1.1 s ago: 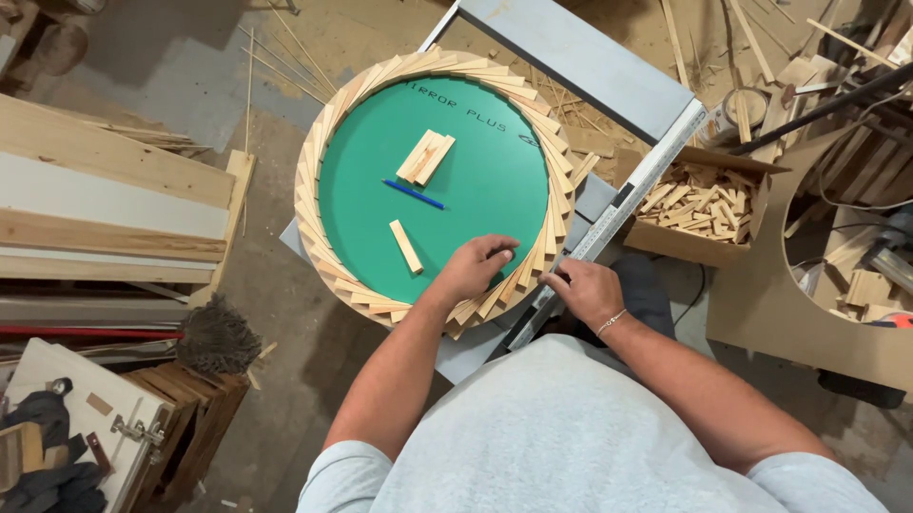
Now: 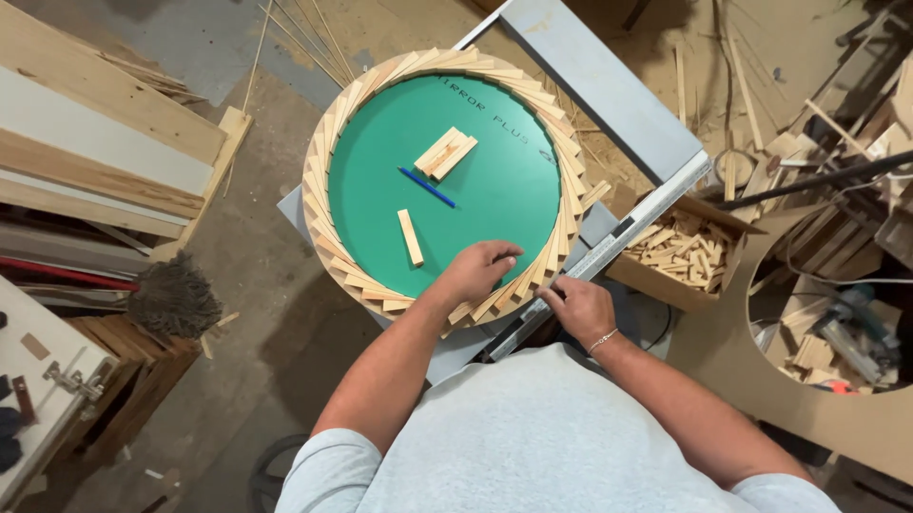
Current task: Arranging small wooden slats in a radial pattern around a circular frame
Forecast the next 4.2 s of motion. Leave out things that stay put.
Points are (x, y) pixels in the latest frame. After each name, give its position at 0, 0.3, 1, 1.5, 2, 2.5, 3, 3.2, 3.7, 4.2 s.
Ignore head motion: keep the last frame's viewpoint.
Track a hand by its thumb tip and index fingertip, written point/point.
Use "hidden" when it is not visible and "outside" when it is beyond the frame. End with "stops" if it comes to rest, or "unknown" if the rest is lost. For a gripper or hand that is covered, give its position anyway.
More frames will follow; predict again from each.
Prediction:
left hand: (513, 262)/(522, 253) (516, 260)/(524, 250) (506, 227)/(503, 230) (505, 219)/(499, 237) stops
right hand: (536, 290)/(555, 296) (551, 295)/(569, 298) (572, 97)/(576, 92) (516, 77)/(512, 73) (517, 77)/(511, 75) (522, 73)/(516, 72) (521, 72)/(516, 71) (521, 70)/(515, 70) (508, 60)/(505, 57) (492, 64)/(491, 60)

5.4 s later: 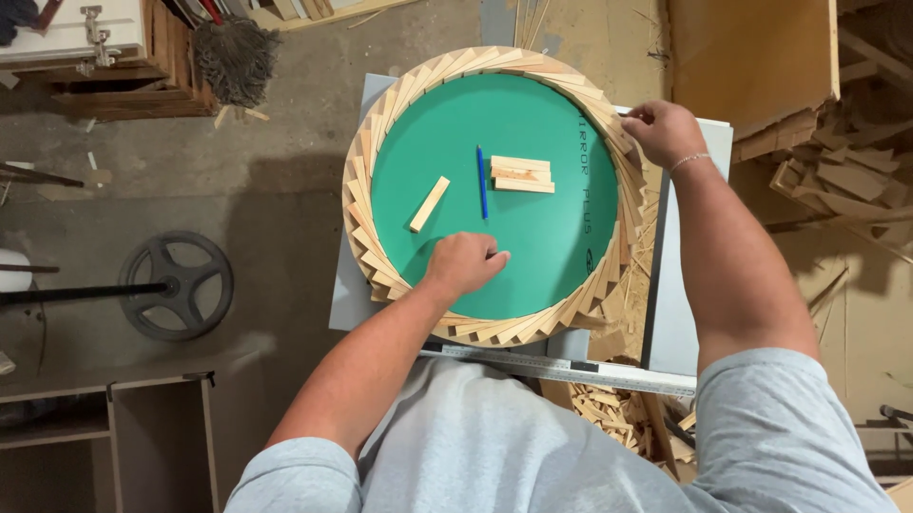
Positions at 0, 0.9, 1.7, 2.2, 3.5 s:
right hand: (623, 125)/(627, 119) (584, 102)/(577, 80) (585, 115)/(589, 93) (614, 120)/(624, 117) (667, 178)/(660, 187)

